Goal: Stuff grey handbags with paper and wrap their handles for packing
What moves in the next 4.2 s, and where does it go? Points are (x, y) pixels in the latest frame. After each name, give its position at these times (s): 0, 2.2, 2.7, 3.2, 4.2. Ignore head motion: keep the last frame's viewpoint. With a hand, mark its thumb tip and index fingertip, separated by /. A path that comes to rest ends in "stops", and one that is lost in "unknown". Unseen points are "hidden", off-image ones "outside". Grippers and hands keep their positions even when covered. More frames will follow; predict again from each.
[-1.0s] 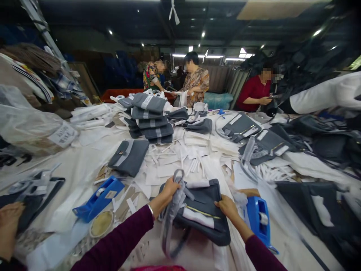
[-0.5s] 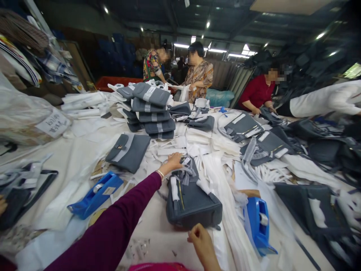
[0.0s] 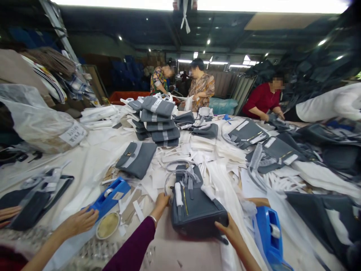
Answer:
grey handbag with wrapped handles: (195, 205) (187, 201) (191, 205) (194, 208) (194, 208)
left hand: (170, 195)/(170, 198) (171, 187)/(169, 183) unknown
right hand: (217, 220)/(220, 211) (205, 203)/(210, 194) (226, 188)/(225, 180) (242, 152)/(240, 151) (215, 184)/(219, 173)

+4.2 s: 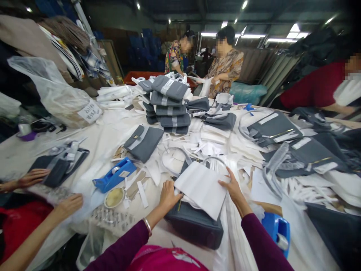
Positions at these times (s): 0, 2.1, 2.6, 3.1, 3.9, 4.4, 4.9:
grey handbag with wrapped handles: (196, 209) (196, 209) (196, 209) (193, 202) (196, 216) (198, 217) (200, 217)
white foam sheet: (203, 187) (193, 190) (194, 193) (192, 192) (196, 196) stops
left hand: (178, 193)/(175, 186) (184, 184)/(181, 167) (197, 199)/(202, 190) (195, 194)/(199, 186) (219, 185)/(221, 187) (212, 186)/(216, 186) (210, 175)/(214, 175)
right hand: (220, 180)/(226, 170) (210, 194)/(212, 195) (222, 185)/(227, 185) (232, 178)/(236, 174) (233, 196)/(223, 192) (221, 249)/(210, 233) (229, 267)/(210, 251)

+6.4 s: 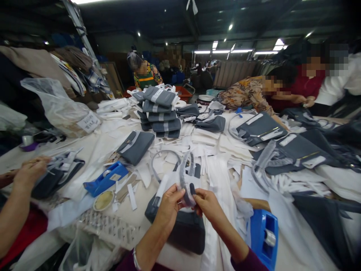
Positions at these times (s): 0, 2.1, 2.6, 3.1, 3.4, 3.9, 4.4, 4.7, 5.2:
grey handbag with wrapped handles: (179, 213) hidden hidden (166, 194) (176, 202) (178, 200) stops

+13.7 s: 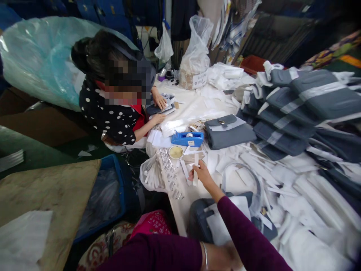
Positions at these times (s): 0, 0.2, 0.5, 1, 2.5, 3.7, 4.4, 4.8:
grey handbag with wrapped handles: hidden (225, 233) (228, 235) (236, 241) (235, 238) (231, 236) stops
white paper strip: (196, 169) (246, 184) outside (257, 270) (257, 266) (243, 251) (241, 256) (244, 257)
right hand: (193, 166)/(194, 167) (249, 189)/(240, 191) outside outside outside (249, 245)/(243, 236) (246, 242)/(244, 248) (263, 264)/(245, 250)

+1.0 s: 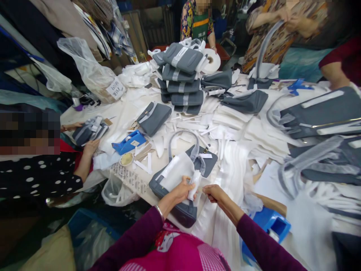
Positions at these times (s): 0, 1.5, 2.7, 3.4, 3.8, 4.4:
white paper strip: (199, 190) (197, 188) (188, 187) (188, 191) (188, 190) (192, 182)
left hand: (197, 184)/(191, 182) (197, 185)/(195, 187) (194, 187)/(194, 191) unknown
right hand: (204, 191)/(207, 193) (205, 194)/(203, 187) (190, 181)/(185, 178) (187, 181)/(188, 185) (198, 184)/(186, 185) (236, 190)/(233, 180)

